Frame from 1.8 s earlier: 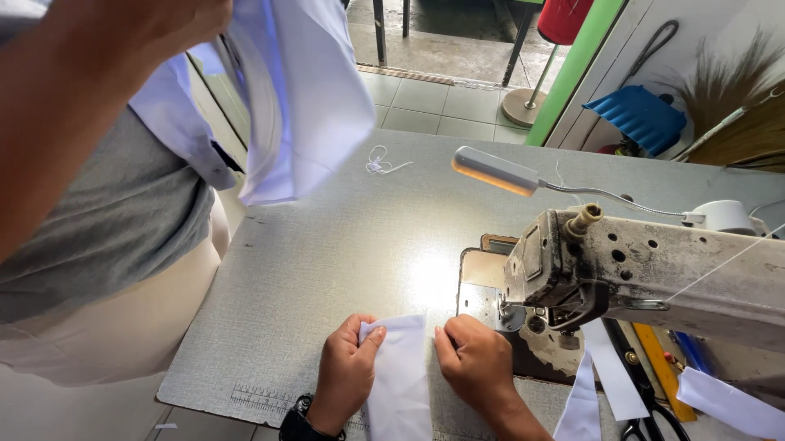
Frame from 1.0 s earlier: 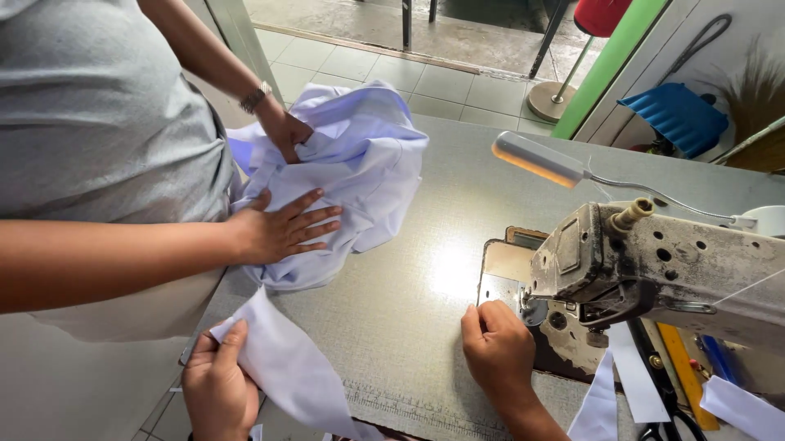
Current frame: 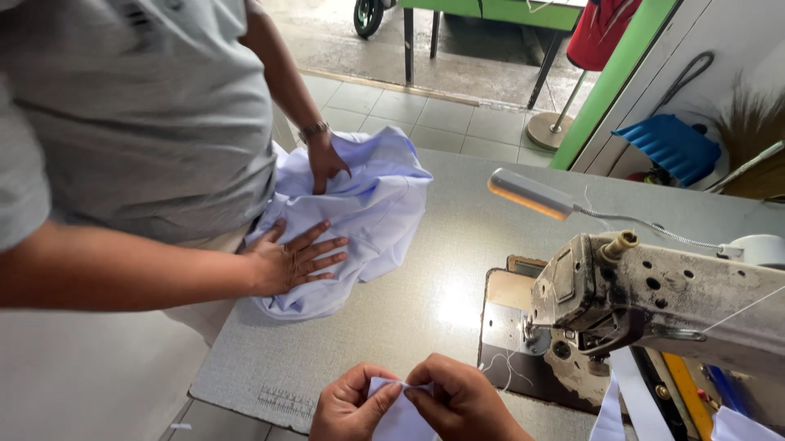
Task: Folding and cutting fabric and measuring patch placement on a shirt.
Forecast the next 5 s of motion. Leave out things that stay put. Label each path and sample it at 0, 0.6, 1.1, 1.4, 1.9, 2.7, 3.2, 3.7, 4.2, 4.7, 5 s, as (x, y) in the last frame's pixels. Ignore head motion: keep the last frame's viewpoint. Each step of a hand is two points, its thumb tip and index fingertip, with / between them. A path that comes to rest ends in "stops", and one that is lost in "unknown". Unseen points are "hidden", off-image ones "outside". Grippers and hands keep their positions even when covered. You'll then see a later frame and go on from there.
tapered white fabric piece: (400, 416) (415, 380) (433, 366) (440, 376) (440, 390) (437, 398) (437, 399) (435, 406) (431, 403) (433, 380) (446, 339)
left hand: (398, 387)/(395, 388) (414, 362)/(411, 362) (429, 353)/(428, 347) (434, 367)/(426, 367) (434, 377)/(428, 375) (436, 374)/(433, 366) (435, 373)/(440, 374) (437, 373)/(438, 374) (434, 376)/(428, 380) (432, 337)/(421, 350) (449, 274)/(422, 281)
right hand: (409, 393)/(415, 395) (427, 369)/(431, 367) (444, 355)/(448, 354) (445, 357)/(447, 365) (445, 377)/(445, 378) (465, 359)/(454, 341) (463, 366)/(465, 373) (470, 358)/(462, 347) (455, 377)/(446, 372) (454, 411)/(448, 398) (503, 438)/(499, 425)

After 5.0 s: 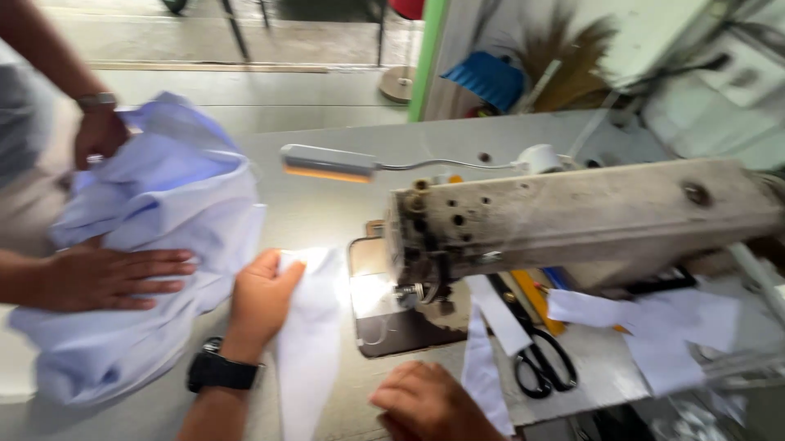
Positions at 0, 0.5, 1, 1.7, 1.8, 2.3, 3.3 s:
tapered white fabric piece: (309, 337) (364, 247) stops
white uniform shirt with patches: (147, 245) (147, 245) (147, 245) (29, 174) (61, 259) (167, 331) (172, 333)
left hand: (301, 265)/(271, 284) (317, 258)/(305, 230) (57, 352)/outside outside outside outside outside
right hand: (384, 410)/(379, 399) (564, 300)/(563, 297) (552, 290)/(550, 274) (309, 363)/(317, 332) (311, 338)/(319, 302) (231, 379)/(225, 366) (345, 373)/(346, 370)

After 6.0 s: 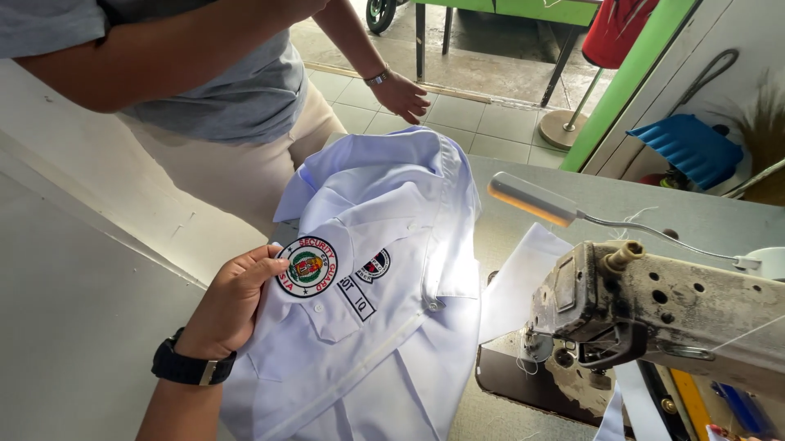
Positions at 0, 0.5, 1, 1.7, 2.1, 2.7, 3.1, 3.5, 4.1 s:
white uniform shirt with patches: (374, 288) (370, 287) (369, 289) (362, 270) (373, 284) (369, 284) (374, 280) (365, 278) (376, 275)
yellow wooden ruler: (694, 404) (694, 404) (694, 404) (718, 431) outside (421, 360) (293, 336) (279, 333) (282, 335)
left hand: (289, 259)/(294, 257) (281, 263)/(290, 261) (286, 274)/(293, 266) (296, 280)/(303, 271) (309, 282)/(315, 277) (339, 260)/(329, 263) (325, 254)/(331, 262) (329, 262)/(321, 264) (329, 259)/(329, 263)

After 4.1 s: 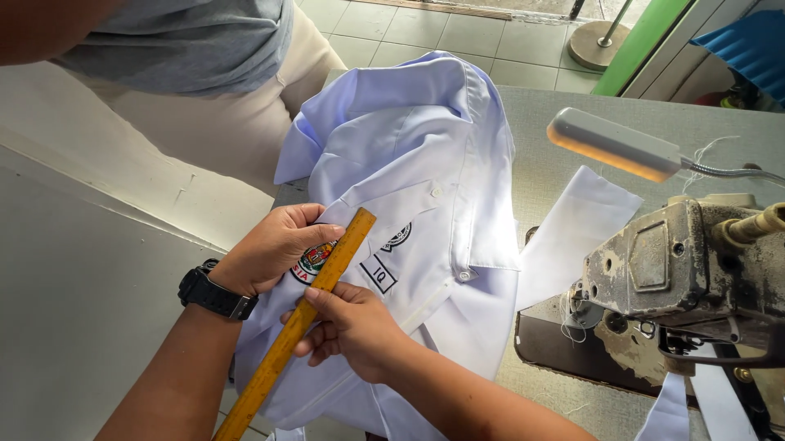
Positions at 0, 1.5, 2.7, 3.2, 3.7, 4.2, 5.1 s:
white uniform shirt with patches: (399, 245) (382, 251) (378, 253) stops
yellow wooden ruler: (296, 326) (261, 280) (218, 253) (210, 260) (218, 257) (219, 258) (223, 261)
left hand: (342, 231)/(342, 235) (321, 241)/(329, 231) (317, 230)/(325, 227) (316, 225)/(320, 220) stops
right hand: (306, 292)/(303, 308) (382, 231)/(375, 201) (353, 226)/(344, 210) (370, 229)/(358, 198) stops

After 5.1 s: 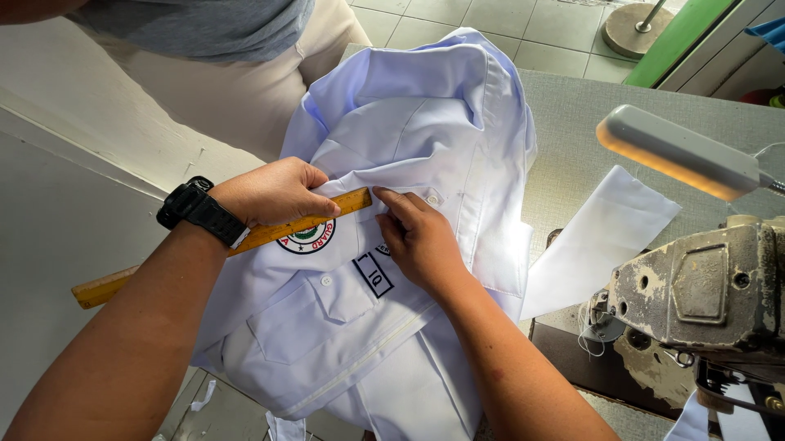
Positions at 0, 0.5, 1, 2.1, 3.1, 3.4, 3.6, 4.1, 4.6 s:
right hand: (384, 219)/(375, 189) (383, 219)/(375, 190) (385, 219)/(376, 189) (502, 165)/(506, 165) (495, 165)/(500, 164) (494, 164)/(500, 165) (493, 165)/(498, 164) (452, 171)/(454, 168) (372, 213)/(362, 191)

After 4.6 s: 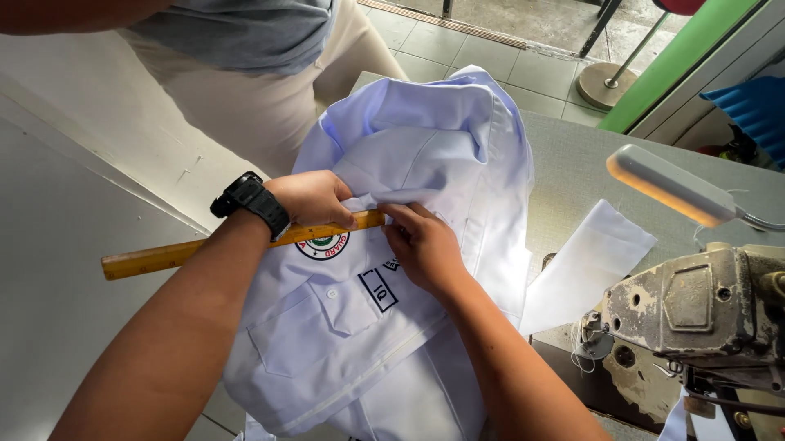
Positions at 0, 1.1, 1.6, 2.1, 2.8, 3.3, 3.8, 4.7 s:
white uniform shirt with patches: (392, 260) (390, 252) (392, 248) (392, 248) (394, 251) (402, 258) (403, 266) (399, 280)
yellow wooden ruler: (245, 243) (270, 235) (274, 234) (274, 232) (275, 236) (277, 264) (281, 277) (438, 379)
left hand: (349, 225)/(350, 220) (353, 232)/(343, 210) (357, 230)/(345, 213) (357, 228)/(343, 218) (359, 232)/(346, 213) (365, 239)/(350, 235) (369, 243)/(355, 236) (268, 320)/(268, 305)
right hand: (387, 227)/(380, 205) (415, 209)/(406, 200) (418, 207)/(410, 201) (417, 209)/(408, 203) (405, 219)/(397, 209) (395, 236)/(382, 214) (394, 237)/(387, 226) outside

